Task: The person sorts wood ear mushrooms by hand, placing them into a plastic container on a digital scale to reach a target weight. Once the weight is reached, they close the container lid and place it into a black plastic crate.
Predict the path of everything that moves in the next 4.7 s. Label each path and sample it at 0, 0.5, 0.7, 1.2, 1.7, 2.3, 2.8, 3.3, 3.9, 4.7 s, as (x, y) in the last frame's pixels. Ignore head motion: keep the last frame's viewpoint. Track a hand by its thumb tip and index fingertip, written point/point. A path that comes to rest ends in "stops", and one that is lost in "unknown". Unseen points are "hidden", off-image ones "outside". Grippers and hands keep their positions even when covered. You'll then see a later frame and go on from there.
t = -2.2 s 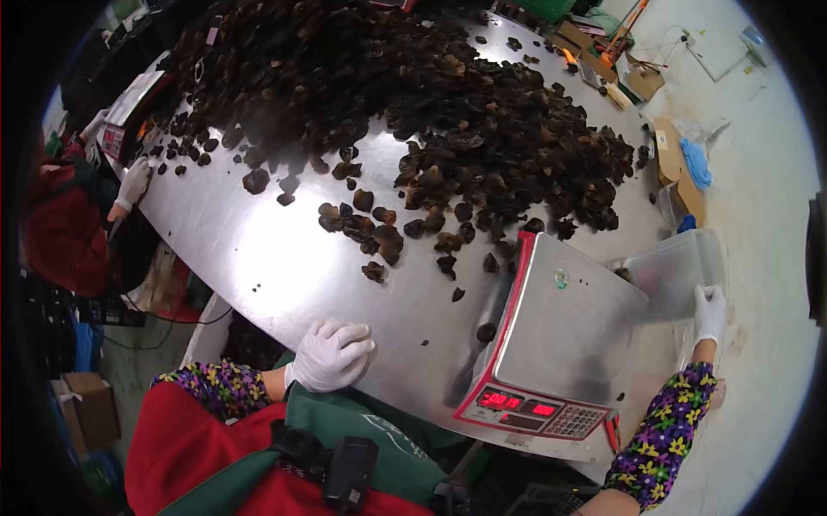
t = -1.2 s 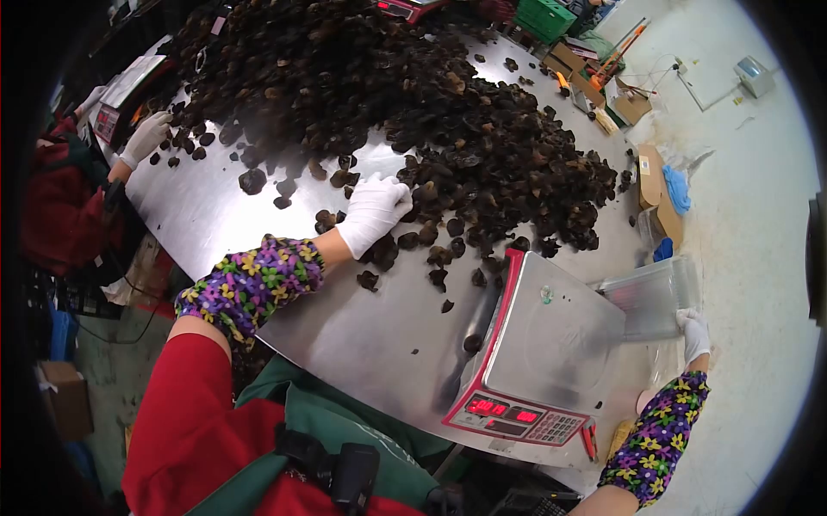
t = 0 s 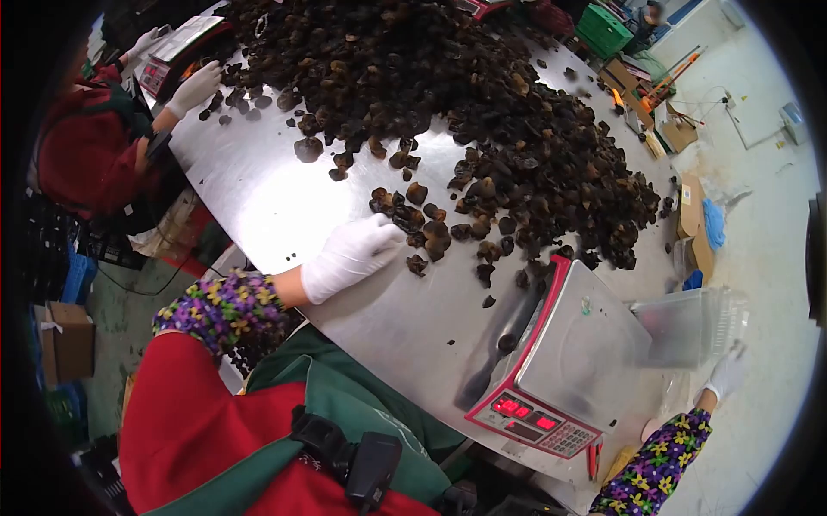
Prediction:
clear plastic clamshell container: (685, 329) (587, 359) (587, 370) stops
wood ear mushroom piece: (416, 264) (416, 264) (416, 264) (400, 292) (577, 385) (584, 366) (584, 366) (584, 366) (584, 366) hidden
small wood ear mushroom scrap: (371, 239) (344, 264) (280, 266) hidden hidden hidden hidden hidden hidden hidden
handful of wood ear mushrooms: (411, 217) (411, 217) (411, 217) (411, 217) (411, 217) (479, 245) (419, 259) (412, 275) (414, 288) (599, 384)
left hand: (395, 248)/(397, 237) (354, 268)/(352, 264) (294, 269)/(296, 262) (282, 257)/(279, 256) (377, 239)/(374, 185) (481, 290)/(498, 266) (400, 288)/(424, 279) (388, 308)/(419, 295) (412, 321)/(436, 295) (607, 401)/(615, 384)
right hand: (735, 342)/(736, 347) (557, 415)/(569, 406) (482, 420)/(499, 407) (401, 299)/(400, 278) (562, 404)/(592, 386) (533, 409)/(558, 397) (546, 446)/(560, 433) (437, 357)/(447, 341) (522, 440)/(539, 426) (539, 423)/(561, 414)

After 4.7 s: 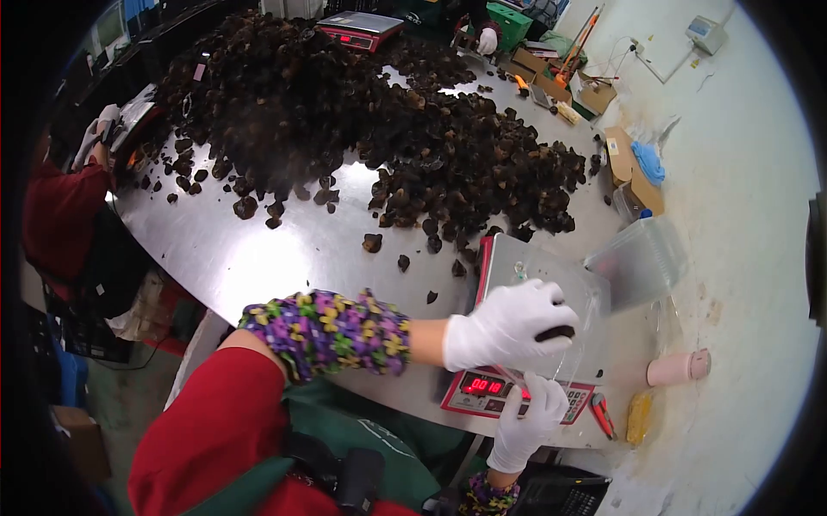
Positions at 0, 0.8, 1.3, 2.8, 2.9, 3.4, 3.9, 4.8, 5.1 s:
clump of wood ear mushrooms: hidden hidden hidden hidden hidden (394, 297) (383, 309) (525, 340) hidden
handful of wood ear mushrooms: hidden hidden hidden hidden hidden (359, 310) (358, 291) (344, 315) (529, 339)
left hand: (563, 344)/(565, 325) (435, 247)/(435, 243) (400, 160)/(400, 159) (365, 251)/(370, 238) (383, 251)/(387, 233) (353, 306)/(357, 298) (361, 280)/(370, 268) (352, 320)/(357, 307) (517, 364)/(537, 341)
right hand: (514, 392)/(529, 375) (377, 372)/(372, 357) (373, 359)/(369, 346) (372, 361)/(366, 352) (371, 361)/(370, 350) (372, 362)/(370, 349) (385, 317)/(397, 288) (518, 363)/(537, 331) (538, 389)/(555, 369)

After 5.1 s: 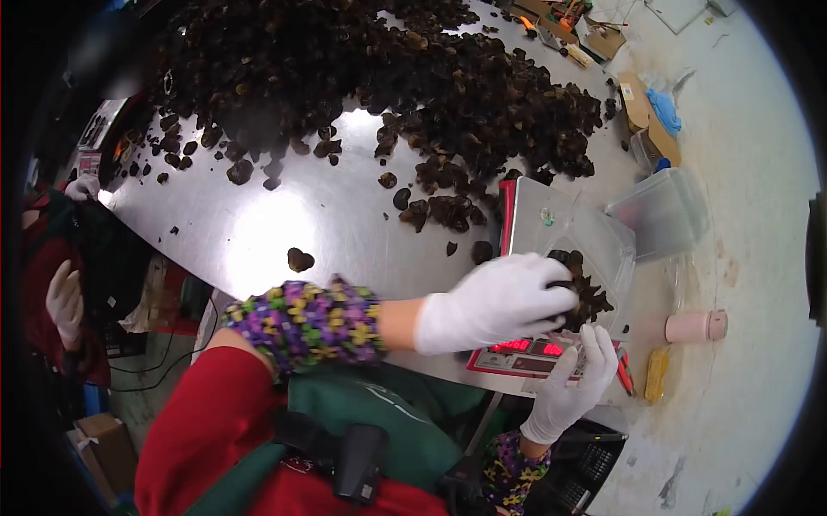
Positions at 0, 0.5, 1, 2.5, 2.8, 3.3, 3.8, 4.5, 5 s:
handful of wood ear mushrooms: (451, 212) (451, 212) (451, 212) (452, 230) (441, 237) (408, 240) (407, 231) (566, 303) hidden
handful of wood ear mushrooms: hidden hidden hidden hidden hidden (379, 180) (374, 188) (475, 221) (573, 312)
left hand: (550, 324)/(573, 299) (415, 231)/(417, 220) (380, 237)/(383, 226) (451, 230)/(468, 215) (442, 241)/(453, 236) (374, 189)/(389, 162) (380, 196)/(387, 188) (480, 231)/(495, 217) (564, 324)/(595, 282)
right hand: (571, 350)/(588, 329) (480, 372)/(484, 355) (429, 273)/(436, 249) (430, 319)/(441, 280) (456, 284)/(475, 244) (410, 261)/(426, 225) (400, 243)/(401, 238) (556, 330)/(573, 317) (601, 363)/(614, 348)

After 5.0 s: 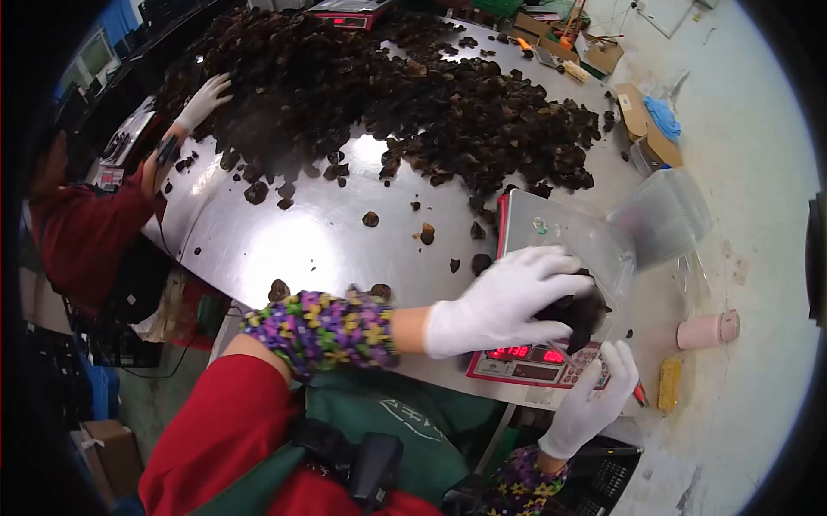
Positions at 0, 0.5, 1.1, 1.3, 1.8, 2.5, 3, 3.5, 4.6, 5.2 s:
few wood ear mushroom pieces: hidden (477, 258) (487, 263) (489, 256) (608, 307) hidden hidden hidden hidden hidden
round wood ear mushroom piece: (279, 290) (279, 290) (279, 290) (279, 290) (279, 290) (279, 290) (279, 290) (279, 290) (356, 275) (345, 275)
left hand: (554, 323)/(581, 278) (395, 228)/(397, 215) (478, 274)/(493, 260) (476, 264)/(485, 254) (578, 308)/(601, 285) (453, 230)/(459, 218) (446, 287)/(463, 258) (254, 240)/(256, 227) (348, 281)/(361, 267) (343, 278)/(348, 274)
right hand: (597, 363)/(609, 346) (475, 359)/(477, 343) (539, 388)/(546, 378) (567, 403)/(573, 395) (578, 389)/(588, 379) (581, 388)/(587, 378) (571, 383)/(576, 372) (480, 381)/(479, 368) (414, 342)/(415, 321) (389, 313)/(396, 297)

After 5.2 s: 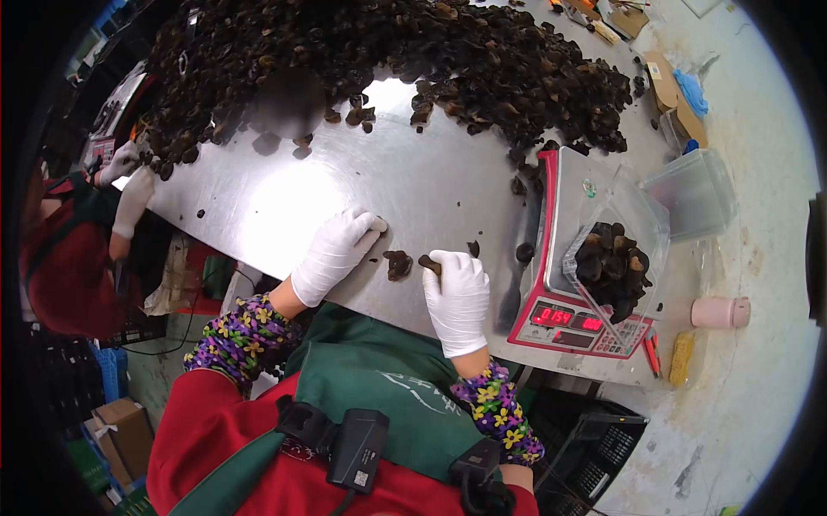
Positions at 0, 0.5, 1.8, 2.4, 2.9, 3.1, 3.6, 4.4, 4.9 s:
brown lobed wood ear mushroom: (426, 264) (589, 312) hidden hidden hidden hidden hidden hidden hidden
round wood ear mushroom piece: (381, 233) (413, 269) hidden hidden hidden hidden hidden hidden hidden
left hand: (374, 235)/(380, 230) (438, 279)/(453, 268) (430, 311)/(448, 297) (414, 317)/(429, 280) (398, 279)/(398, 272) (289, 280)/(285, 274) (313, 261)/(320, 237) (477, 230)/(489, 219) (592, 246)/(617, 230)
right hand: (426, 274)/(434, 256) (552, 308)/(577, 294) (420, 347)/(429, 339) (443, 309)/(452, 301) (452, 316)/(448, 302) (447, 315)/(442, 302) (442, 317)/(438, 307) (573, 386)/(576, 375) (625, 343)/(641, 326)

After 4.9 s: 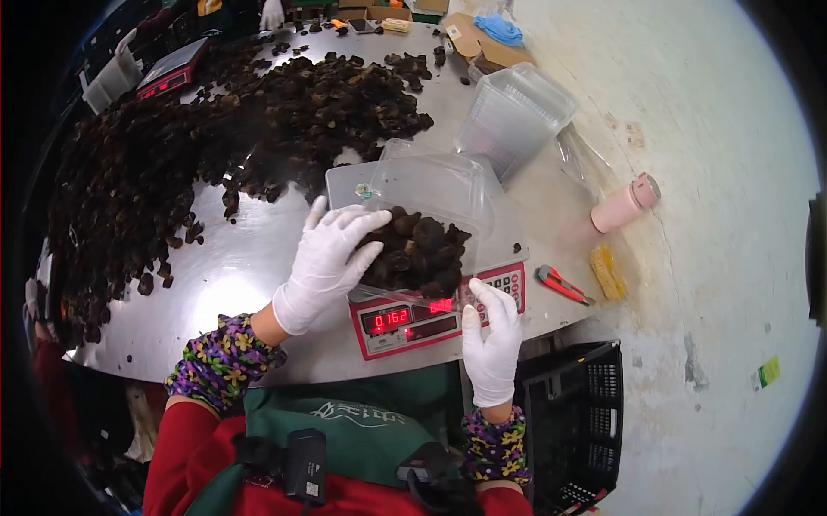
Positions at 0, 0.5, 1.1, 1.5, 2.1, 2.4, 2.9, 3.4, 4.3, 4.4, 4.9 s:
clear plastic clamshell container: (424, 230) (414, 223) (417, 223) (410, 227) (410, 227) (411, 230) (407, 241) (408, 251) (404, 238) (404, 238) (489, 318)
left hand: (370, 243)/(384, 215) (364, 254)/(370, 232) (381, 231)/(378, 234) (381, 253)/(384, 236) (310, 262)/(315, 244) (343, 268)/(347, 250) (340, 264)/(347, 249) (348, 279)/(349, 258) (290, 199)/(301, 194) (317, 185)/(328, 181) (412, 345)/(429, 309)
right hand: (465, 309)/(474, 284) (407, 260)/(415, 240) (409, 264)/(415, 231) (465, 263)/(468, 241) (513, 263)/(511, 248) (508, 186)/(495, 178) (485, 266)/(481, 249) (460, 306)/(464, 301) (524, 317)/(511, 306) (510, 321)/(494, 310) (522, 342)/(516, 315)

